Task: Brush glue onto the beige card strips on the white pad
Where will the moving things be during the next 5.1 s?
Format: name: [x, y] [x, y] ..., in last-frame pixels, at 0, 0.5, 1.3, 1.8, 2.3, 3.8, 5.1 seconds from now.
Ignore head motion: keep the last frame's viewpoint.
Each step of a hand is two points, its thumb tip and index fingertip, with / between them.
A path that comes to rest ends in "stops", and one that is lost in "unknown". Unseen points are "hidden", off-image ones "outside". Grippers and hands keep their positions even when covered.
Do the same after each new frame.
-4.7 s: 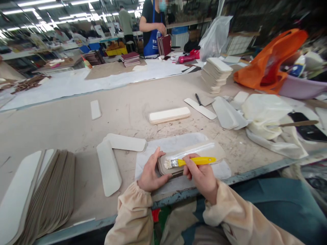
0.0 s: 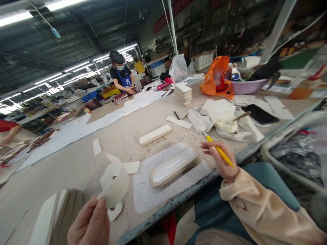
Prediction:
yellow-handled glue brush: [217, 148] [207, 147] [196, 146] [193, 148] [178, 168] [203, 132] [210, 133]
white rounded strip: [114, 182] [173, 168] [174, 165] [173, 165] [172, 168] [198, 176] [206, 175]
single beige card strip: [174, 165] [174, 165] [174, 165] [174, 165] [174, 165] [198, 176] [206, 176]
left hand: [111, 200]/[108, 195] [151, 181]/[148, 175] [154, 175]/[153, 182] [154, 175]/[152, 181] [156, 174]/[151, 173] [191, 190]/[206, 194] [211, 199]/[212, 197]
right hand: [212, 149]/[209, 145] [201, 151]/[201, 147] [189, 151]/[191, 146] [188, 152]/[189, 147] [174, 177]/[174, 171] [194, 141]/[198, 133] [200, 141]/[205, 134]

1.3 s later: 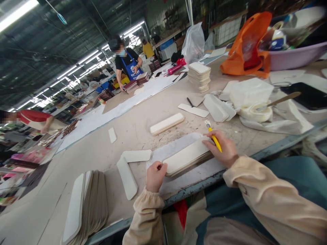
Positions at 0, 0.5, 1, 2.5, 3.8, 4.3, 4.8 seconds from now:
yellow-handled glue brush: [214, 136] [210, 139] [191, 159] [225, 120] [234, 121] stops
white rounded strip: [187, 155] [185, 156] [184, 158] [214, 170] [224, 170] [223, 171] [222, 168]
single beige card strip: [188, 157] [188, 157] [188, 157] [216, 170] [226, 170] [225, 172] [224, 169]
left hand: [166, 164]/[165, 171] [166, 164]/[164, 169] [168, 163]/[163, 161] [206, 183]/[223, 188] [230, 194]/[231, 193] [231, 197]/[231, 194] [221, 189]/[231, 191]
right hand: [205, 141]/[207, 136] [204, 142]/[204, 137] [186, 167]/[187, 162] [213, 131]/[218, 122] [221, 131]/[227, 123] stops

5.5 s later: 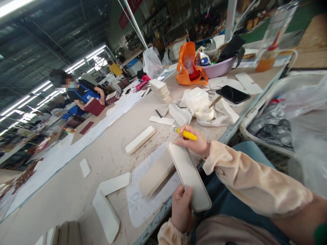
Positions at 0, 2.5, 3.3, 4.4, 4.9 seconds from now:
yellow-handled glue brush: [185, 133] [184, 140] [186, 144] [184, 147] [179, 150]
white rounded strip: [190, 177] outside hidden hidden hidden
single beige card strip: [190, 178] outside hidden hidden hidden
stack of beige card strips: [157, 175] [157, 175] [157, 175] [155, 172] [160, 167]
left hand: [191, 186]/[194, 182] outside [152, 193]/[143, 179] [129, 178]/[131, 173] [155, 195]/[151, 187]
right hand: [176, 143]/[181, 134] [182, 137]/[178, 138] [184, 142]/[183, 142] [180, 154]/[180, 147] [176, 163]/[175, 152]

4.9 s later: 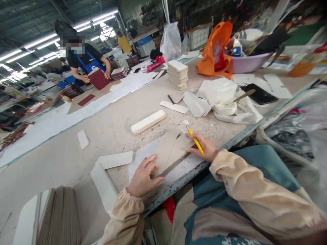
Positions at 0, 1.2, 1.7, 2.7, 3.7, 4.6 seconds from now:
left hand: [162, 177]/[158, 169] [166, 162]/[163, 147] [170, 171]/[167, 147] [162, 160]/[165, 149] [173, 172]/[164, 148] [173, 171]/[162, 148]

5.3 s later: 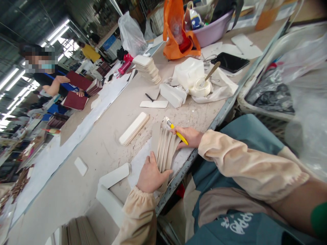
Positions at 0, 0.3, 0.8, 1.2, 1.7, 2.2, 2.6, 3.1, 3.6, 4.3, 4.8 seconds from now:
yellow-handled glue brush: [177, 132] [177, 132] [173, 130] [173, 130] [176, 124] [178, 124] [178, 126] [180, 121] [186, 120] [180, 125] [175, 123]
stack of beige card strips: [165, 149] [164, 150] [161, 148] [160, 146] [149, 147] [150, 144] [154, 139] [140, 147] [163, 153] [158, 159] [162, 149]
left hand: [169, 170]/[151, 151] [173, 173]/[152, 151] [158, 163]/[154, 155] [156, 163]/[152, 161] [147, 155]/[143, 153] [149, 158]/[143, 151] [156, 148]/[148, 139] [145, 151]/[142, 140] [168, 157]/[166, 146] [159, 180]/[132, 177] [145, 168]/[141, 159]
right hand: [177, 149]/[174, 135] [176, 148]/[173, 135] [169, 142]/[170, 134] [167, 141]/[169, 133] [169, 131]/[171, 126] [172, 129]/[174, 126] [172, 130]/[174, 127] [174, 128]/[176, 122] [180, 125]/[181, 121] [176, 132]/[177, 126] [171, 129]/[173, 124]

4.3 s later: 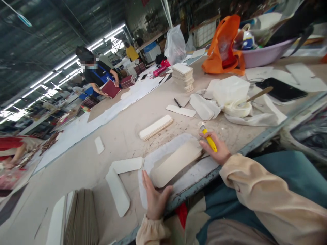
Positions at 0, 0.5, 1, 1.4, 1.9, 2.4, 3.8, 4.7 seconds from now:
yellow-handled glue brush: [208, 138] [203, 135] [205, 134] [173, 156] [179, 150] [206, 131] [178, 160] [216, 138]
stack of beige card strips: [176, 163] [183, 155] [182, 157] [180, 161] stops
left hand: [170, 185]/[146, 172] [160, 168]/[158, 158] [171, 177]/[155, 158] [172, 178]/[153, 158] stops
right hand: [202, 143]/[205, 138] [198, 139]/[200, 135] [201, 136]/[199, 132] [169, 151]/[170, 157] [174, 147]/[177, 152] [199, 129]/[203, 133] [172, 155]/[175, 161] [207, 135]/[207, 138]

